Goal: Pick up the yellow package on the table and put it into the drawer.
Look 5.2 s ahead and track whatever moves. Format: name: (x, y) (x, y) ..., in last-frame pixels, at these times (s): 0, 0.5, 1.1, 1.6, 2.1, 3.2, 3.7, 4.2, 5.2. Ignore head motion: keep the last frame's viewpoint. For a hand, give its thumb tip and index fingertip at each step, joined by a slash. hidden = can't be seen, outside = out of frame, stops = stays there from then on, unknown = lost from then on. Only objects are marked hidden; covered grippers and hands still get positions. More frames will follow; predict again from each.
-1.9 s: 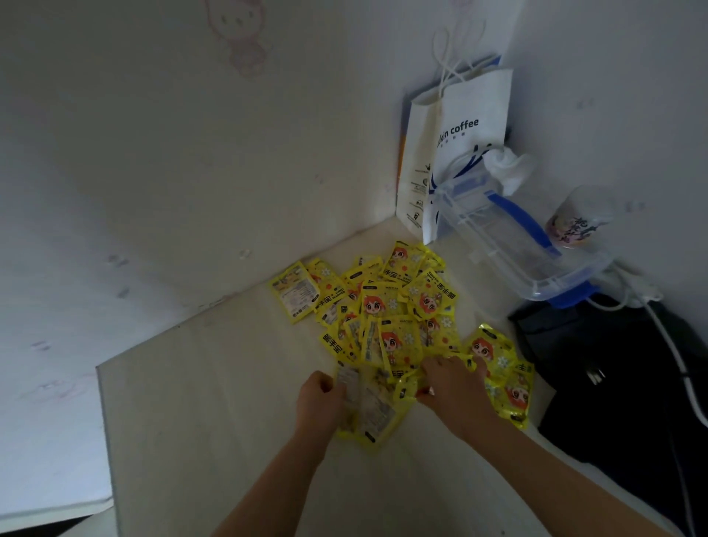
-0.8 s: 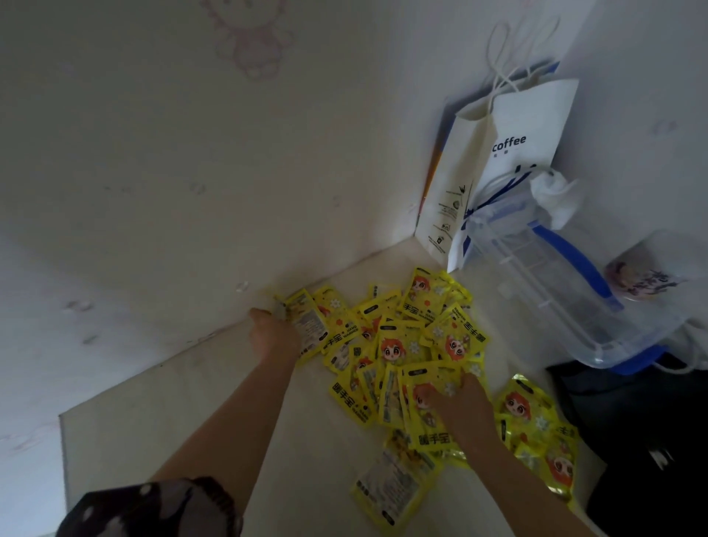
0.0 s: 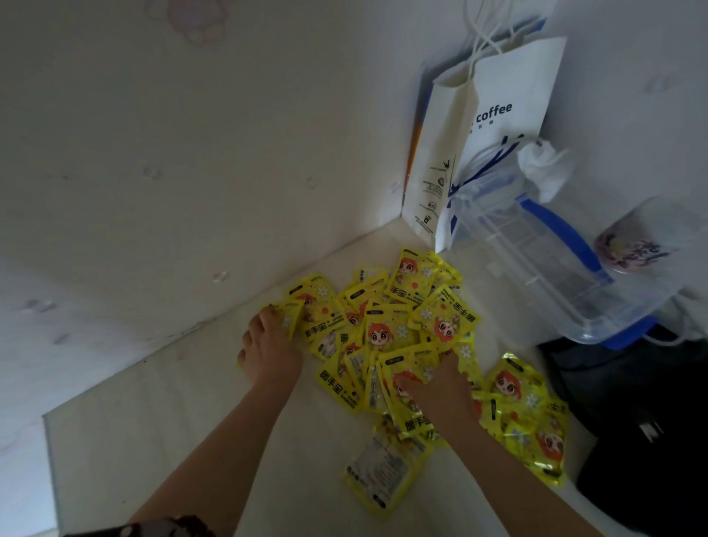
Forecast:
bunch of yellow packets: (279, 322) (267, 337) (282, 307) (300, 305) (302, 309) (293, 335) (288, 394) (316, 463) outside
bunch of yellow packets: (412, 385) (408, 393) (404, 384) (392, 385) (391, 381) (385, 389) (411, 384) (448, 445) outside
left hand: (288, 344)/(271, 315) (249, 369)/(249, 334) (293, 320)/(286, 319) (319, 305)/(310, 306) (319, 309)/(310, 310) (311, 340)/(303, 335) (310, 394)/(301, 389) (337, 462)/(326, 458) outside
right hand: (397, 372)/(442, 361) (393, 383)/(421, 366) (399, 383)/(406, 367) (392, 402)/(395, 366) (393, 391)/(396, 343) (385, 407)/(385, 369) (400, 370)/(423, 355) (438, 431)/(456, 423) outside

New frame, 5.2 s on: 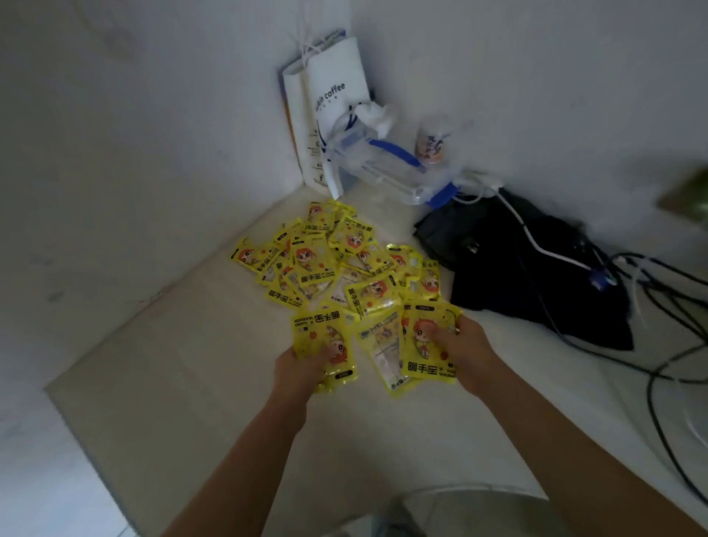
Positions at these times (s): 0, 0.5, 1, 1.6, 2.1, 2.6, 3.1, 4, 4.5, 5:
bunch of yellow packets: (323, 345) (463, 481) outside outside outside outside outside outside stops
bunch of yellow packets: (414, 343) outside outside outside outside outside outside outside stops
left hand: (340, 350)/(332, 344) (474, 490)/(469, 475) outside outside outside outside outside outside outside outside
right hand: (420, 326)/(422, 315) outside outside outside outside outside outside outside outside outside

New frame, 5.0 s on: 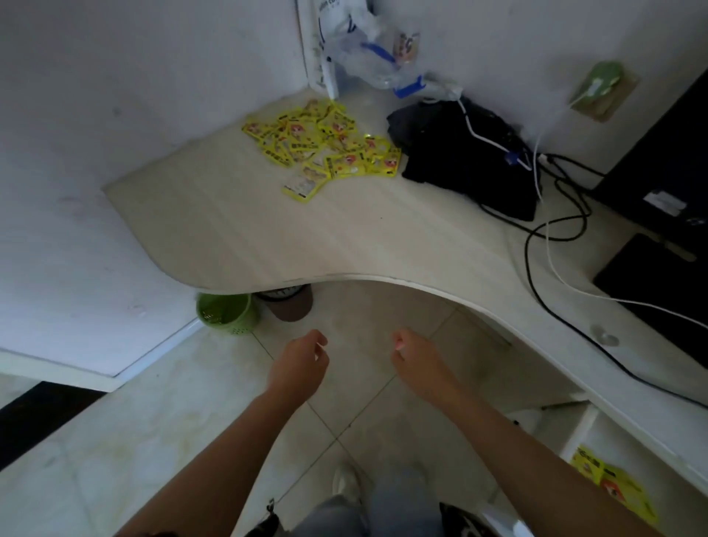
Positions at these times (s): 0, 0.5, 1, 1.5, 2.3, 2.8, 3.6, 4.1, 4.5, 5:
bunch of yellow packets: (306, 182) (306, 182) (306, 182) (306, 182) (308, 183) (308, 172) (332, 157) (333, 161) (333, 162) (324, 155)
bunch of yellow packets: (347, 163) (347, 163) (347, 163) (347, 163) (340, 170) (348, 162) (382, 165) (379, 166) (379, 166) (390, 165)
left hand: (322, 348)/(324, 341) (303, 258)/(304, 254) (300, 208)/(299, 207) (296, 177)/(290, 172) (306, 180)/(295, 170) (302, 169)/(300, 164) (323, 154)/(316, 152) (326, 160)/(319, 157) (326, 160)/(320, 156) (323, 154)/(315, 146)
right hand: (399, 348)/(395, 336) (366, 250)/(363, 243) (360, 187)/(358, 184) (347, 163)/(350, 154) (348, 158)/(341, 150) (348, 159)/(350, 152) (378, 158)/(392, 155) (377, 159)/(387, 152) (377, 161)/(388, 156) (384, 159)/(399, 147)

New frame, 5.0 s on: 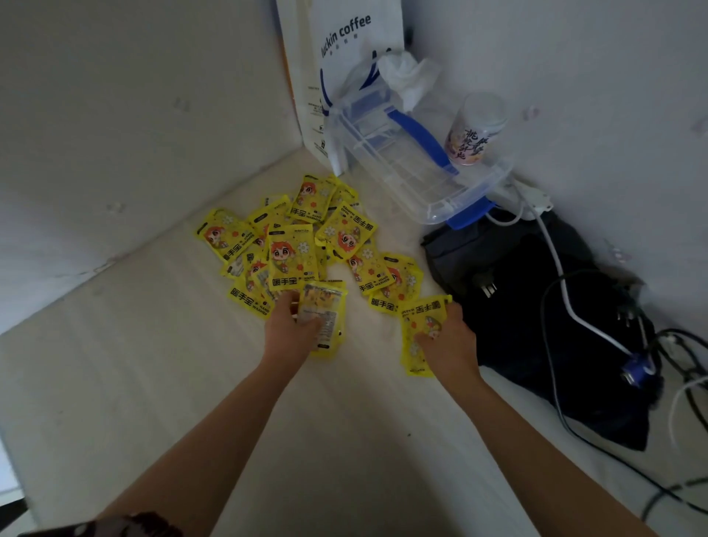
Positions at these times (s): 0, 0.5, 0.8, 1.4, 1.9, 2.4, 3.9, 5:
bunch of yellow packets: (322, 316) (356, 279) (363, 280) (359, 286) (360, 292) (358, 296) (324, 536) outside
bunch of yellow packets: (425, 332) (418, 292) (411, 295) (407, 293) (405, 296) (403, 293) (415, 531) outside
left hand: (320, 319)/(308, 301) (359, 283)/(354, 270) (368, 281)/(356, 271) (366, 284)/(352, 280) (366, 293)/(354, 282) (366, 296)/(355, 286) outside/(314, 534) outside
right hand: (419, 336)/(442, 307) (412, 295)/(437, 282) (403, 294)/(425, 287) (397, 291)/(421, 288) (395, 296)/(409, 287) (392, 293)/(403, 285) outside/(423, 521) outside

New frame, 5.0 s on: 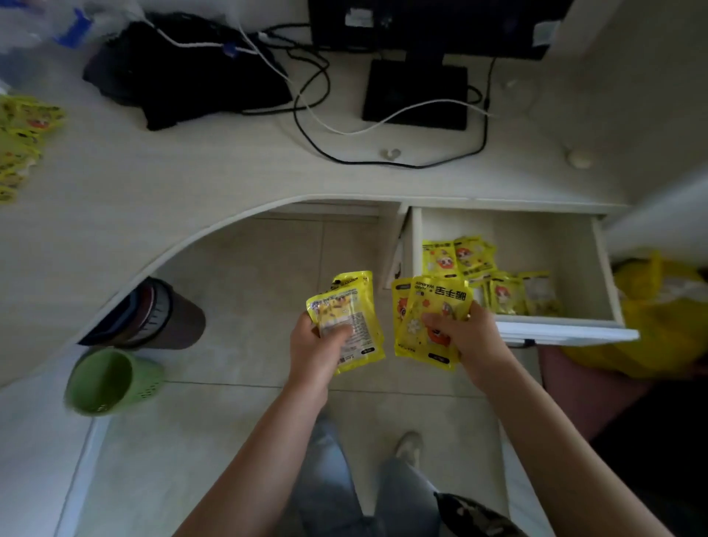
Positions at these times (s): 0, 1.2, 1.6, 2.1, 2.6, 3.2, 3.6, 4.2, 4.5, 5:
bunch of yellow packets: (346, 323) (497, 277) (506, 271) (503, 266) (509, 266) (509, 266) (509, 266) hidden hidden hidden
bunch of yellow packets: (431, 319) (567, 275) (542, 272) (535, 275) (542, 269) (542, 269) (542, 269) hidden hidden hidden
left hand: (349, 330)/(342, 314) (514, 267)/(478, 259) (522, 263)/(498, 256) (504, 269)/(491, 257) (496, 269)/(488, 261) (440, 350)/(428, 335) (314, 411)/(304, 395) (135, 390)/(127, 379) (71, 324)/(65, 317) outside
right hand: (421, 320)/(427, 305) (568, 266)/(576, 259) (539, 264)/(548, 261) (540, 273)/(546, 276) (575, 268)/(568, 257) (488, 322)/(474, 310) (369, 363)/(357, 349) (199, 321)/(195, 307) (124, 267)/(120, 256) (27, 202)/(27, 193)

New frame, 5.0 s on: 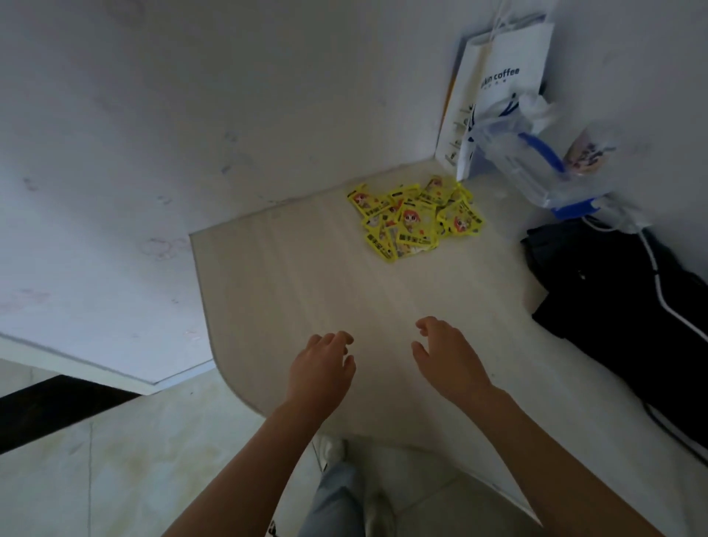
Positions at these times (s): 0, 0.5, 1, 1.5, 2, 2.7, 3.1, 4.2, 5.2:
bunch of yellow packets: (366, 200) (366, 200) (366, 200) (376, 208) (360, 222) (371, 196) (432, 220) (420, 214) (428, 182)
bunch of yellow packets: (417, 223) (417, 223) (417, 223) (414, 223) (417, 230) (444, 228) (462, 226) (457, 225) (438, 265)
left hand: (350, 349)/(353, 333) (348, 261)/(351, 253) (357, 216)/(364, 206) (367, 206)/(382, 183) (360, 222)/(358, 203) (372, 197)/(363, 194) (425, 216)/(432, 204) (411, 219)/(419, 198) (438, 176)/(436, 173)
right hand: (415, 337)/(418, 319) (418, 266)/(424, 257) (429, 225)/(439, 222) (412, 214)/(438, 206) (409, 226)/(440, 207) (436, 221)/(457, 213) (478, 222)/(470, 221) (472, 218)/(461, 210) (432, 249)/(436, 259)

